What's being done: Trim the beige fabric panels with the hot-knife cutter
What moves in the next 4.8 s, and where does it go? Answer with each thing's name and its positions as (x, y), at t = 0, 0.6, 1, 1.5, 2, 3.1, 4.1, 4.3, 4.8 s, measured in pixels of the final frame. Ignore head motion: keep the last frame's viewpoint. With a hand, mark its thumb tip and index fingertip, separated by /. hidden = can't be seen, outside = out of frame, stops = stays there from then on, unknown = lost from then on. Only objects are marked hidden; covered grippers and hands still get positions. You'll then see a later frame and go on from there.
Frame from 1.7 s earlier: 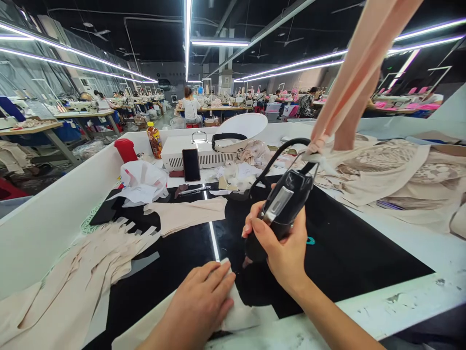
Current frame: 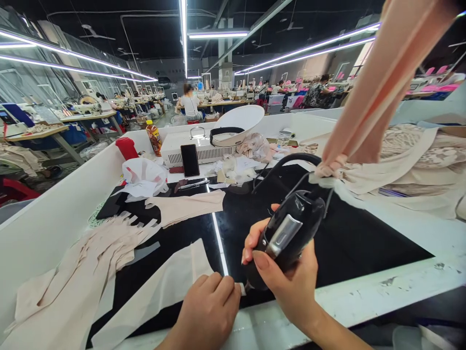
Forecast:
black hot-knife cutter: (287, 234) (289, 224) (284, 228) (288, 237) (286, 235) (295, 224) (296, 226) (297, 225) (276, 216)
left hand: (235, 286)/(236, 298) (235, 289)/(236, 296) (234, 289)/(238, 291) (231, 292)/(237, 290) (232, 294)/(237, 289) (219, 289)/(229, 284) (226, 290)/(235, 282) (234, 294)/(237, 283) (239, 300)/(238, 283)
right hand: (246, 246)/(272, 224) (248, 236)/(273, 223) (247, 237)/(270, 217) (247, 248)/(273, 221) (247, 245)/(268, 228) (255, 241)/(278, 219) (256, 239)/(283, 206) (257, 239)/(286, 203) (240, 229)/(262, 216)

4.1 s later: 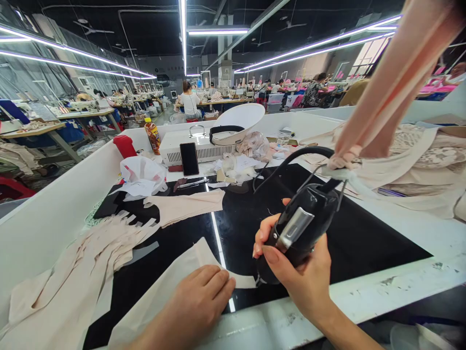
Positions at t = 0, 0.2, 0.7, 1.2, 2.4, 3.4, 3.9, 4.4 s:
black hot-knife cutter: (299, 227) (300, 226) (278, 216) (274, 220) (285, 231) (298, 218) (293, 203) (283, 207)
beige fabric panel: (175, 290) (175, 289) (176, 287) (175, 286) (176, 287) (187, 287) (216, 304) (214, 303)
left hand: (226, 290)/(235, 282) (235, 294)/(237, 283) (239, 300)/(238, 283) (239, 299)/(238, 283) (235, 296)/(240, 280) (211, 282)/(222, 274) (214, 292)/(222, 300) (236, 301)/(245, 258)
right hand: (257, 240)/(285, 206) (259, 240)/(288, 203) (241, 229)/(264, 216) (238, 229)/(261, 217) (247, 240)/(270, 223) (260, 231)/(281, 220) (260, 213)/(279, 202) (249, 217)/(268, 201)

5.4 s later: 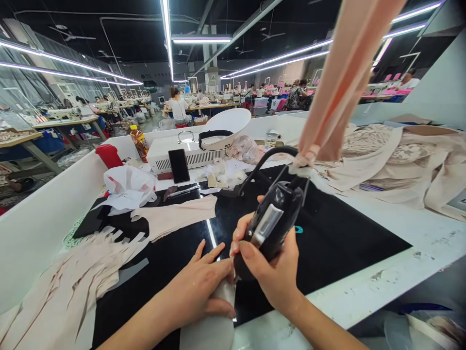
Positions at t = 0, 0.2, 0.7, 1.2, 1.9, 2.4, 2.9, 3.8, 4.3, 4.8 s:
black hot-knife cutter: (272, 225) (274, 218) (270, 221) (273, 229) (274, 238) (272, 247) (280, 230) (273, 242) (245, 207) (231, 203)
beige fabric panel: (209, 323) (208, 323) (208, 324) (209, 328) (208, 332) (207, 335) (211, 321) (212, 312) (206, 308) (207, 305)
left hand: (232, 321)/(240, 279) (236, 324)/(234, 289) (236, 326)/(234, 287) (234, 324)/(242, 280) (238, 328)/(245, 272) (233, 330)/(245, 263) (206, 315)/(218, 303) (209, 274)/(216, 275) (206, 280)/(213, 277) (203, 280)/(214, 273)
right hand: (233, 238)/(255, 220) (240, 231)/(261, 216) (237, 233)/(256, 215) (237, 243)/(258, 222) (238, 251)/(256, 226) (236, 262)/(253, 240) (245, 246)/(264, 205) (244, 253)/(257, 220) (221, 217)/(238, 190) (207, 215)/(221, 203)

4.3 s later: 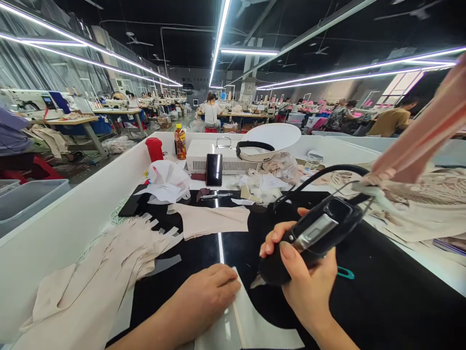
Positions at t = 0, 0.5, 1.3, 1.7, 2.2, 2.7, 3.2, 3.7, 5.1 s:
black hot-knife cutter: (313, 235) (292, 229) (300, 235) (297, 237) (303, 240) (301, 247) (317, 251) (306, 254) (380, 313)
beige fabric panel: (232, 325) (233, 322) (231, 321) (232, 323) (232, 324) (227, 327) (224, 326) (220, 327) (206, 320)
left hand: (234, 294)/(241, 293) (231, 294)/(243, 289) (229, 294)/(239, 292) (228, 296)/(240, 295) (230, 299)/(240, 297) (223, 301)/(239, 302) (247, 317)/(252, 314) (242, 318)/(252, 316) (266, 347)/(266, 329)
right hand: (280, 238)/(301, 213) (259, 230)/(276, 221) (268, 238)/(284, 228) (264, 240)/(284, 229) (268, 242)/(287, 229) (268, 248)/(286, 239) (284, 255)/(307, 237) (270, 258)/(297, 246) (343, 309)/(379, 287)

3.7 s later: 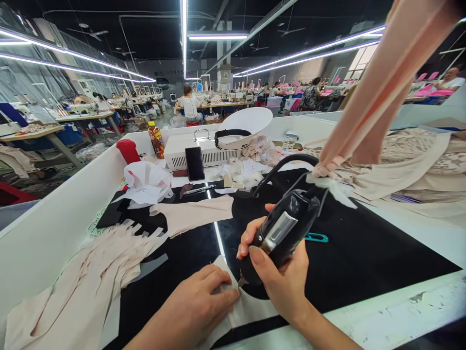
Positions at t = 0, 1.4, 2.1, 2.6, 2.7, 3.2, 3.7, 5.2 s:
black hot-knife cutter: (283, 229) (390, 277) (346, 251) (323, 244) (313, 245) (298, 238) (286, 232) (314, 191)
beige fabric panel: (213, 313) (199, 311) (198, 312) (196, 310) (195, 310) (195, 314) (197, 315) (199, 215)
left hand: (232, 300)/(242, 296) (255, 321)/(256, 304) (258, 329)/(258, 306) (256, 324)/(258, 304) (257, 325)/(257, 305) (260, 329)/(258, 302) (257, 336)/(258, 305) (168, 204)/(173, 193)
right hand: (243, 240)/(266, 224) (306, 271)/(332, 245) (280, 259)/(307, 233) (266, 254)/(293, 232) (263, 253)/(287, 231) (256, 246)/(277, 226) (251, 239)/(270, 217) (222, 198)/(218, 198)

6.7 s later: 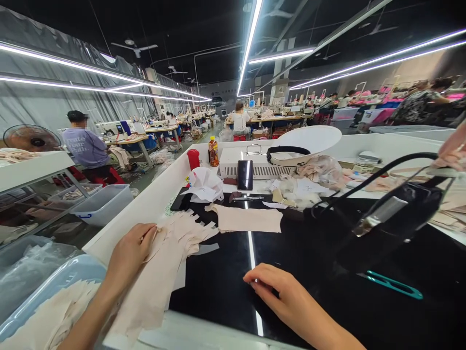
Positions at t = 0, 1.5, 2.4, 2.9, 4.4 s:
beige fabric panel: (151, 277) (260, 302) (233, 282) (230, 282) (234, 280)
left hand: (155, 229)/(158, 230) (266, 266)/(257, 284) (213, 257)/(212, 266) (254, 289)/(263, 286) (256, 290)/(267, 287)
right hand: (253, 281)/(245, 288) (279, 332)/(268, 322) (278, 254)/(277, 259) (286, 257)/(282, 249) (377, 260)/outside

